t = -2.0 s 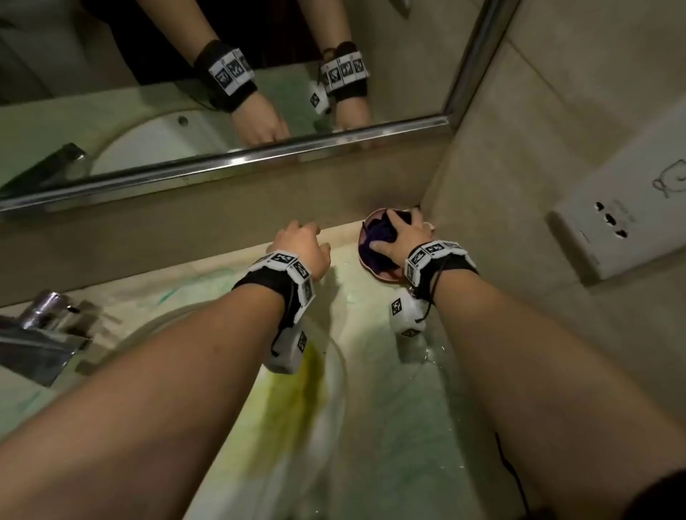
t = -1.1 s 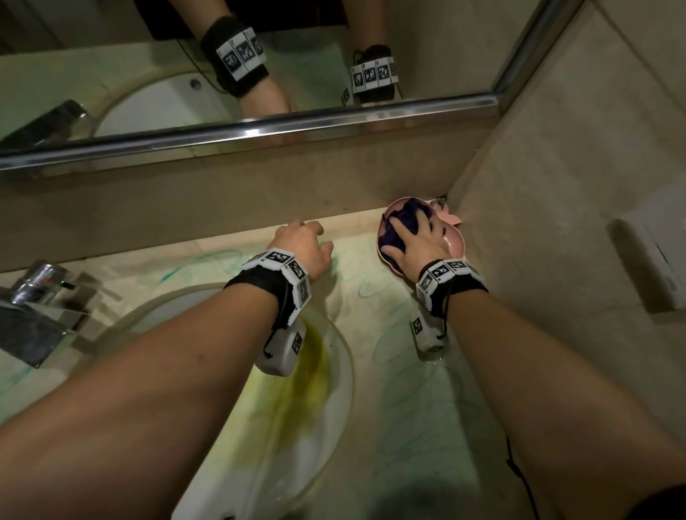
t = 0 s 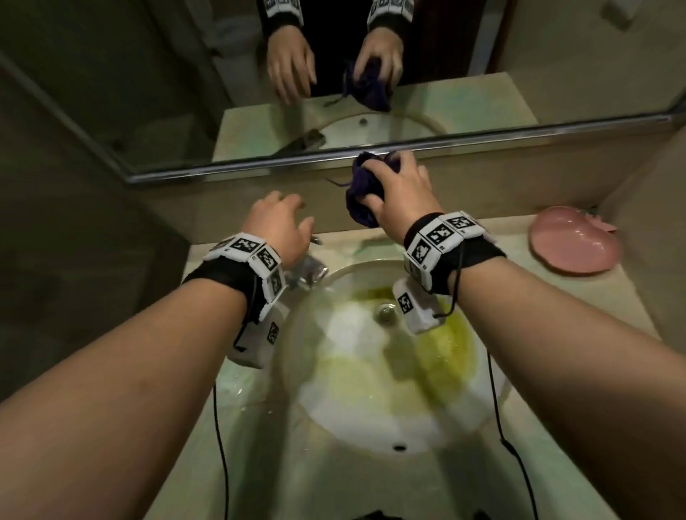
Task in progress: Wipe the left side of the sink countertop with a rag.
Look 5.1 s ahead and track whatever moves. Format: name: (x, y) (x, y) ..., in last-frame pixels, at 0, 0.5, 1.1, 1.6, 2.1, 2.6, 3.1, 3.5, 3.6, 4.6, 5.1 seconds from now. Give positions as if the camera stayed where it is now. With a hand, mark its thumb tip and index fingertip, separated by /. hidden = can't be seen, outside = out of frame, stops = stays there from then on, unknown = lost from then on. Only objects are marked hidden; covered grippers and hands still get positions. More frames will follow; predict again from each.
dark purple rag: (373, 189) (231, 270) (237, 282) (247, 265) (229, 265) (242, 276) (250, 278) (223, 296) (239, 284) (249, 290) (258, 298)
left hand: (310, 217)/(301, 202) (164, 293)/(163, 278) (184, 321)/(184, 311) (204, 322)/(193, 301) (205, 322)/(194, 300) (201, 331)/(192, 309) (204, 330)/(193, 308) (205, 331)/(192, 308) (205, 330)/(193, 307) (204, 333)/(193, 309) (201, 346)/(194, 320)
right hand: (365, 195)/(363, 167) (225, 277)/(227, 253) (233, 287)/(236, 272) (224, 285)/(241, 260) (213, 288)/(221, 264) (231, 298)/(236, 278) (233, 303)/(245, 288) (218, 320)/(218, 300) (231, 307)/(233, 288) (240, 313)/(244, 293) (247, 322)/(249, 301)

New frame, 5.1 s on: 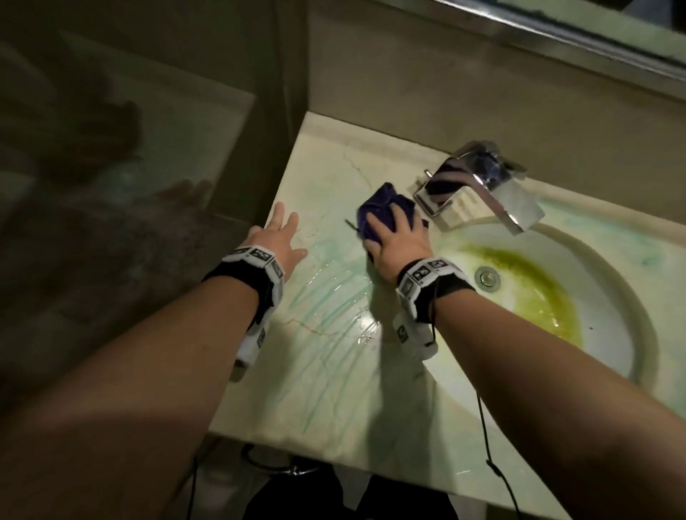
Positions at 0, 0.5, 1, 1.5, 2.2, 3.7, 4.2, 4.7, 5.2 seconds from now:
dark purple rag: (389, 214) (394, 225) (383, 229) (376, 227) (347, 230) (370, 239) (371, 233) (372, 230) (380, 223)
left hand: (304, 248)/(295, 213) (302, 270)/(293, 232) (297, 280)/(289, 245) (292, 284)/(286, 249) (287, 299)/(279, 261) (279, 339)/(257, 304) stops
right hand: (367, 238)/(369, 214) (373, 247)/(375, 221) (362, 254)/(365, 228) (357, 250)/(359, 223) (323, 261)/(324, 232) (353, 269)/(347, 240) (355, 262)/(350, 233) (353, 256)/(353, 226) (360, 250)/(360, 221)

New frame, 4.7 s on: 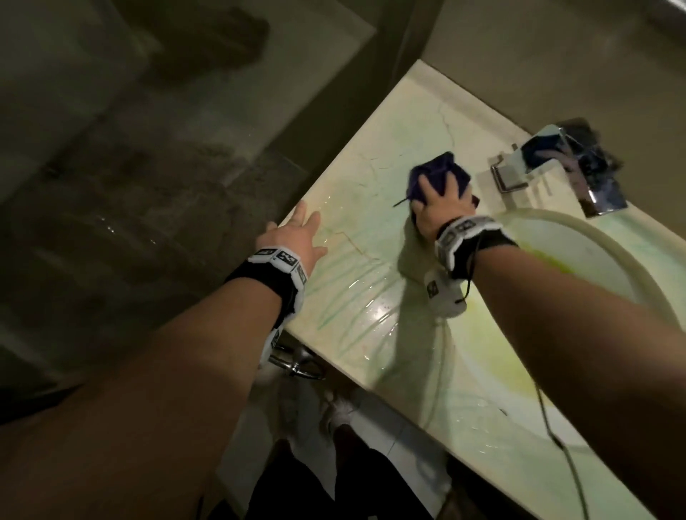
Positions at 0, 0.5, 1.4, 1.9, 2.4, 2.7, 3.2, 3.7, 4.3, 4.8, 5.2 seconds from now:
dark purple rag: (441, 183) (450, 180) (390, 189) (386, 190) (345, 214) (361, 225) (362, 245) (356, 251) (362, 248) (365, 273) (382, 276)
left hand: (324, 245)/(316, 212) (322, 245)/(317, 212) (324, 246)/(318, 212) (313, 258)/(307, 223) (299, 304)/(291, 245) (295, 313)/(287, 249) (294, 312)/(288, 248) (296, 312)/(290, 248) (296, 313)/(291, 249) (303, 311)/(290, 248) (312, 306)/(287, 247)
right hand: (413, 201)/(422, 176) (422, 199)/(430, 175) (365, 215)/(367, 187) (359, 212)/(365, 185) (320, 242)/(322, 212) (334, 249)/(340, 220) (329, 264)/(343, 234) (326, 272)/(348, 235) (329, 263)/(358, 232) (335, 293)/(357, 257) (355, 295)/(373, 261)

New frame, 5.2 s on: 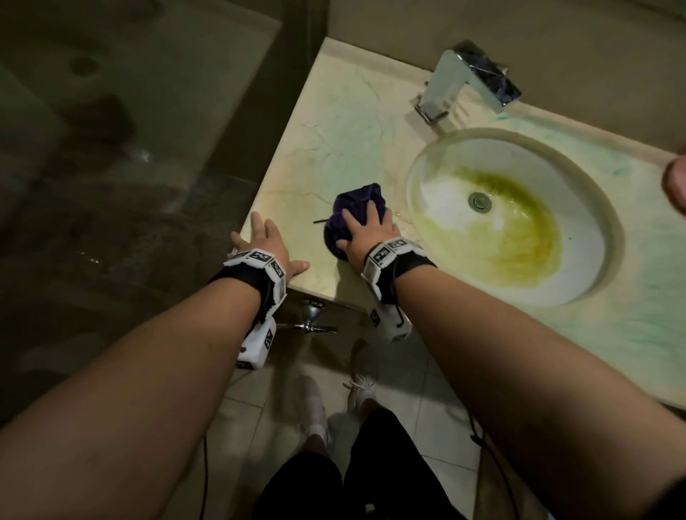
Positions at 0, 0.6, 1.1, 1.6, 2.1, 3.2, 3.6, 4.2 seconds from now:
dark purple rag: (356, 219) (358, 206) (349, 211) (353, 225) (333, 251) (369, 261) (366, 260) (398, 265)
left hand: (305, 262)/(266, 220) (316, 260)/(291, 217) (316, 258)/(293, 217) (316, 258)/(296, 218) (295, 265)/(290, 230) (313, 273)/(291, 230) (315, 274)/(291, 229) (351, 281)/(337, 241)
right hand: (338, 241)/(344, 210) (345, 231)/(337, 205) (333, 238)/(330, 211) (337, 254)/(335, 225) (311, 281)/(312, 251) (358, 287)/(354, 256) (355, 288)/(350, 259) (380, 289)/(378, 260)

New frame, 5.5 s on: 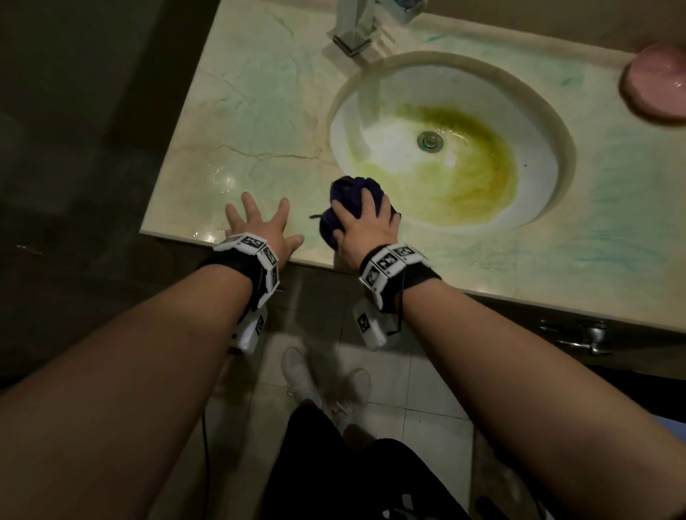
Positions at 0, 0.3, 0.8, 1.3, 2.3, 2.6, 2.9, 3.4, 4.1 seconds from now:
dark purple rag: (356, 211) (360, 225) (374, 228) (383, 229) (381, 225) (377, 231) (361, 223) (368, 229) (443, 244)
left hand: (300, 235)/(284, 198) (300, 235)/(284, 197) (301, 235)/(284, 198) (303, 235)/(284, 198) (305, 234)/(286, 198) (307, 236)/(287, 198) (308, 235)/(289, 197) (309, 235)/(289, 197) (356, 237)/(326, 203)
right hand: (336, 230)/(336, 201) (347, 250)/(343, 220) (362, 252)/(358, 221) (369, 252)/(367, 219) (349, 236)/(361, 206) (352, 256)/(362, 224) (329, 241)/(344, 210) (340, 248)/(351, 216) (417, 258)/(422, 226)

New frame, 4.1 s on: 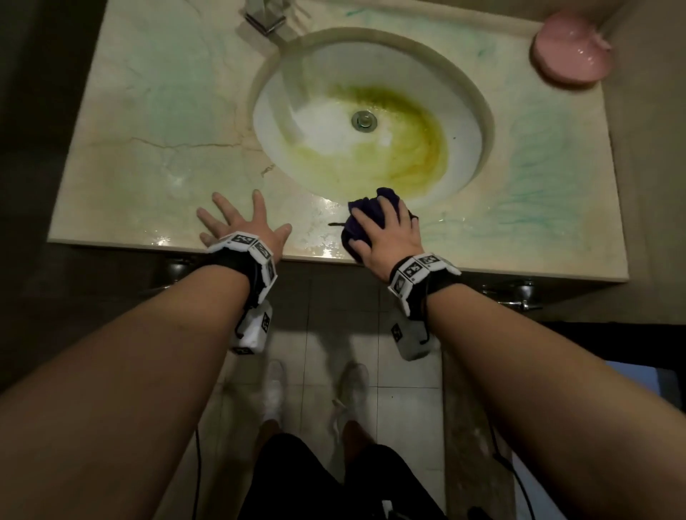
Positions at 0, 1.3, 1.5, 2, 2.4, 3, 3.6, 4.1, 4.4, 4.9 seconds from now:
dark purple rag: (375, 222) (398, 234) (399, 223) (412, 219) (433, 223) (419, 216) (421, 223) (416, 223) (431, 218) (460, 221)
left hand: (288, 224)/(255, 192) (330, 223)/(295, 192) (329, 223)/(296, 193) (346, 237)/(319, 205) (347, 235)/(320, 203) (350, 235)/(321, 199) (350, 233)/(321, 198) (352, 232)/(323, 197) (353, 233)/(324, 198) (388, 240)/(351, 204)
right hand: (351, 239)/(354, 206) (378, 254)/(376, 221) (374, 236)/(377, 205) (384, 231)/(388, 202) (408, 236)/(412, 205) (390, 230)/(395, 200) (395, 237)/(399, 205) (387, 243)/(395, 209) (402, 230)/(411, 202) (430, 243)/(438, 209)

